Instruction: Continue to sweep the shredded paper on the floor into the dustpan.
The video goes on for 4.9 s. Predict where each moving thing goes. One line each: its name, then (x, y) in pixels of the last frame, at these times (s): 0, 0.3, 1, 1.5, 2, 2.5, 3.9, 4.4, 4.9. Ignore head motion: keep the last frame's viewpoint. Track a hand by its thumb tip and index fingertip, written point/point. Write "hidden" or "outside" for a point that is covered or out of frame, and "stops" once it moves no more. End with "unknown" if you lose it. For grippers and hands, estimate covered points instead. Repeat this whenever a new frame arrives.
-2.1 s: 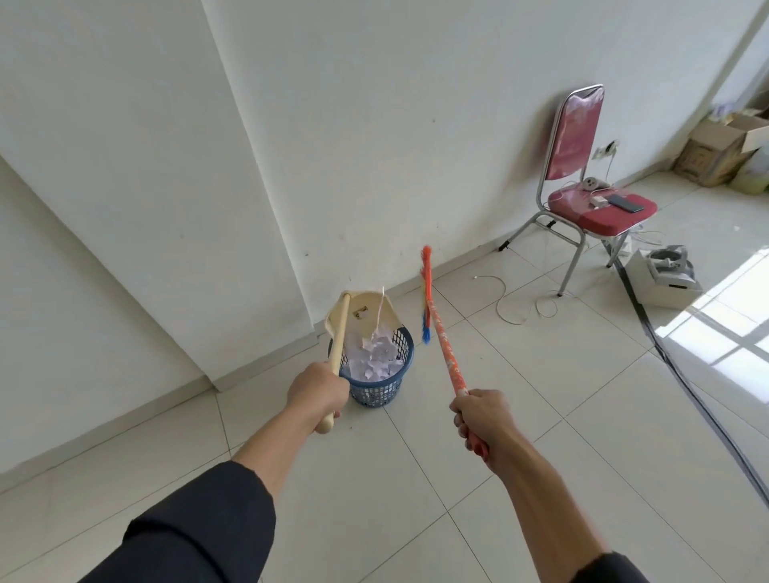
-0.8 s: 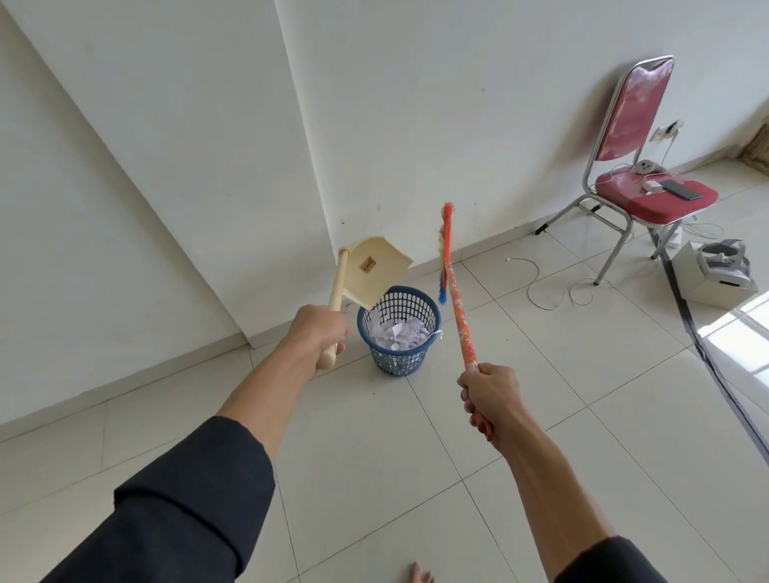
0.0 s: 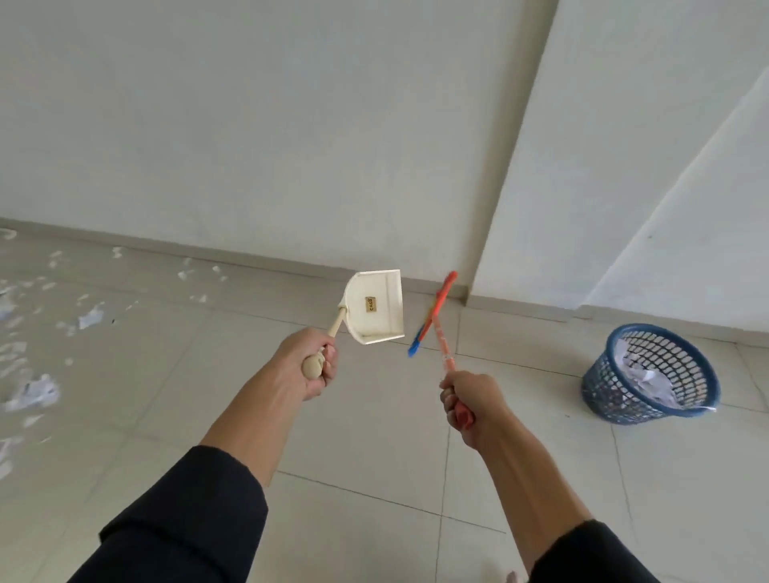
cream long-handled dustpan: (368, 308) (156, 336) outside outside outside outside outside outside outside
orange broom with multicolored bristles: (437, 327) (217, 311) outside (95, 215) (37, 185) (50, 179) outside outside outside
left hand: (333, 349)/(331, 344) (139, 375)/(138, 368) outside outside outside outside outside outside outside
right hand: (447, 395)/(442, 389) (265, 371)/(260, 373) (68, 278)/(69, 285) (121, 228)/(117, 229) (87, 192)/(90, 198) (100, 176)/(103, 180) (4, 229)/(9, 235) outside/(3, 212) outside

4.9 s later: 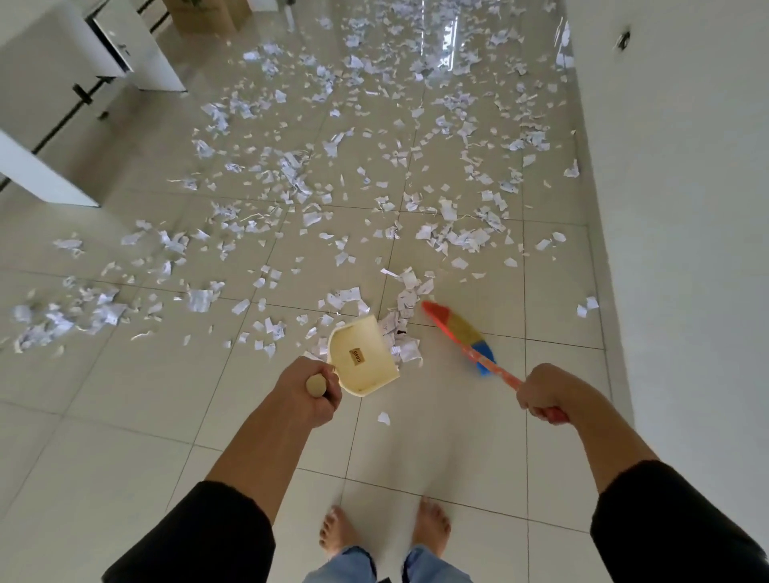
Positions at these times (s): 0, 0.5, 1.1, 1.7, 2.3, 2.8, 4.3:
cream long-handled dustpan: (358, 357) (302, 387) (189, 465) (122, 489) (127, 471) (126, 502) hidden
orange broom with multicolored bristles: (466, 349) (421, 346) (225, 384) (213, 366) (255, 374) (208, 405) (492, 397)
bunch of white shredded paper: (400, 337) (385, 346) (332, 397) stops
left hand: (333, 379)/(331, 371) (281, 407)/(275, 404) (165, 482)/(166, 472) (94, 520)/(91, 511) (103, 496)/(95, 494) (107, 510)/(103, 503) unknown
right hand: (532, 404)/(535, 409) (471, 388)/(471, 386) (311, 423)/(308, 425) (266, 409)/(256, 405) (276, 403)/(270, 387) (259, 481)/(257, 474) (545, 452)/(549, 471)

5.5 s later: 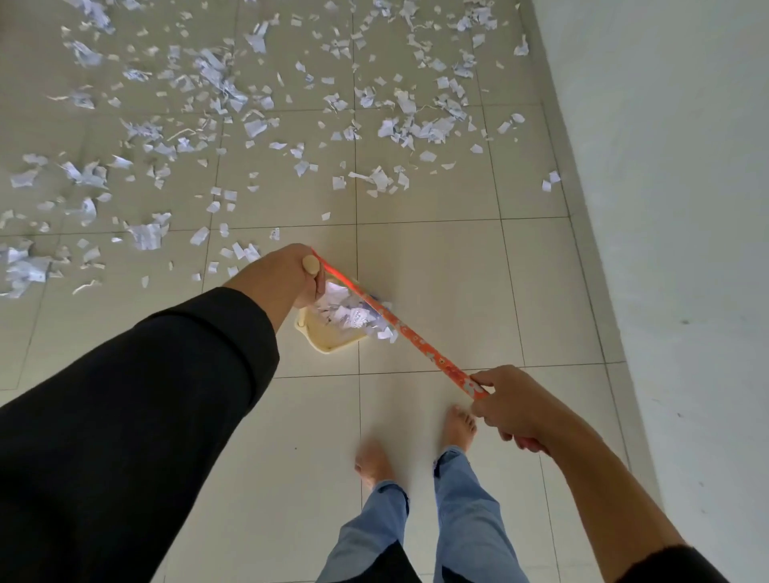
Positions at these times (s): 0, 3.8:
orange broom with multicolored bristles: (390, 319) (409, 504)
bunch of white shredded paper: (351, 313) (337, 481)
right hand: (482, 404)/(474, 401) (555, 538)/(536, 531)

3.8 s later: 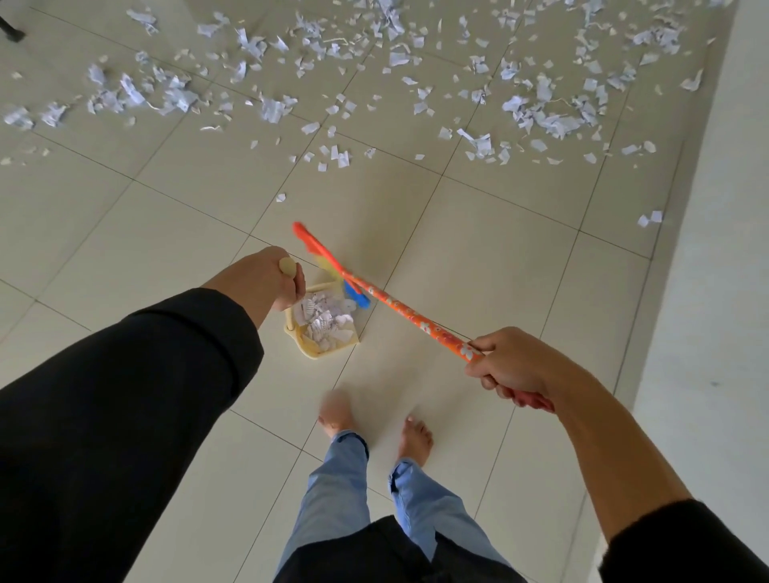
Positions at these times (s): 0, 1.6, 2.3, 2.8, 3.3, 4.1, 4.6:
cream long-handled dustpan: (318, 325) hidden hidden (255, 406) hidden hidden hidden
orange broom with multicolored bristles: (379, 295) (348, 322) (369, 303) (324, 319) (258, 386) (245, 398) (234, 376)
bunch of white shredded paper: (327, 319) hidden hidden (257, 402) hidden hidden hidden
right hand: (477, 371)/(464, 368) (431, 399)/(423, 403) (443, 376)/(439, 382) (399, 373)/(395, 377) (387, 440)/(374, 442) (329, 454)/(324, 455) (320, 423)/(320, 427)

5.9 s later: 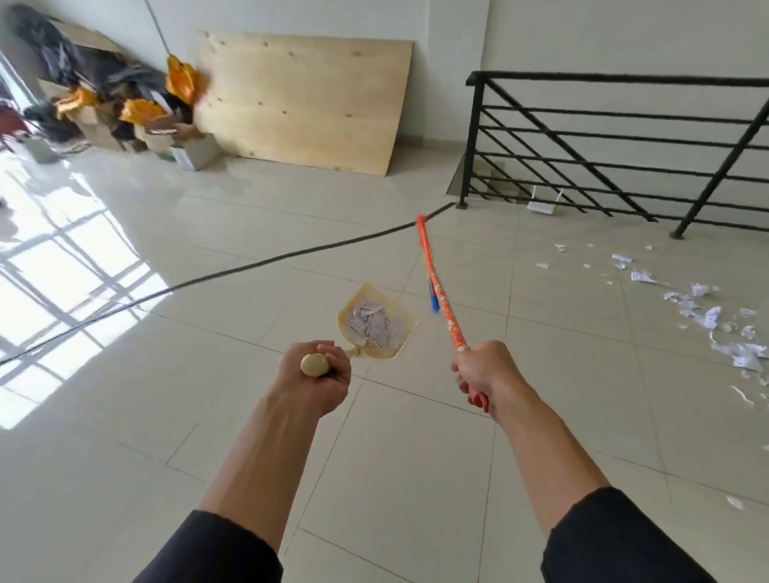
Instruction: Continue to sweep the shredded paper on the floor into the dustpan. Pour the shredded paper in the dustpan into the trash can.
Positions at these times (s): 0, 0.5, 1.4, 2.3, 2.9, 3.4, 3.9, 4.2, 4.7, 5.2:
cream long-handled dustpan: (373, 325) (132, 333) outside outside outside outside outside outside outside outside
orange broom with multicolored bristles: (439, 291) (204, 285) outside outside outside outside outside outside outside outside
bunch of white shredded paper: (374, 323) (134, 332) outside outside outside stops
left hand: (340, 348)/(327, 346) (106, 377)/(82, 381) outside outside outside outside outside outside outside outside
right hand: (459, 368)/(456, 367) (251, 345)/(250, 348) outside outside outside outside outside outside outside outside

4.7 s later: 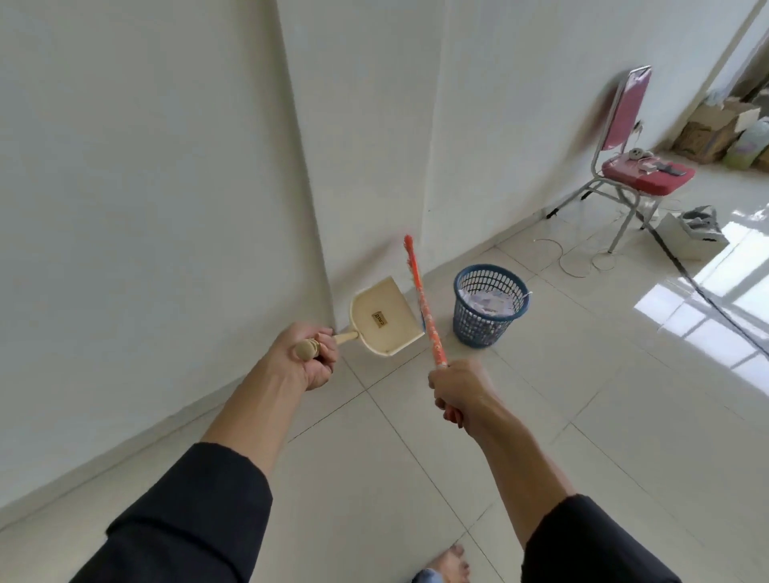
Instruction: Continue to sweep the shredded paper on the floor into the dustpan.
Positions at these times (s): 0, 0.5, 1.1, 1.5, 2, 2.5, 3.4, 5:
cream long-handled dustpan: (380, 320) outside outside hidden hidden hidden hidden hidden
orange broom with multicolored bristles: (424, 308) (89, 534) outside hidden hidden hidden hidden hidden
left hand: (331, 336)/(328, 331) outside outside unknown
right hand: (440, 383)/(437, 384) (176, 576)/(177, 578) outside outside unknown

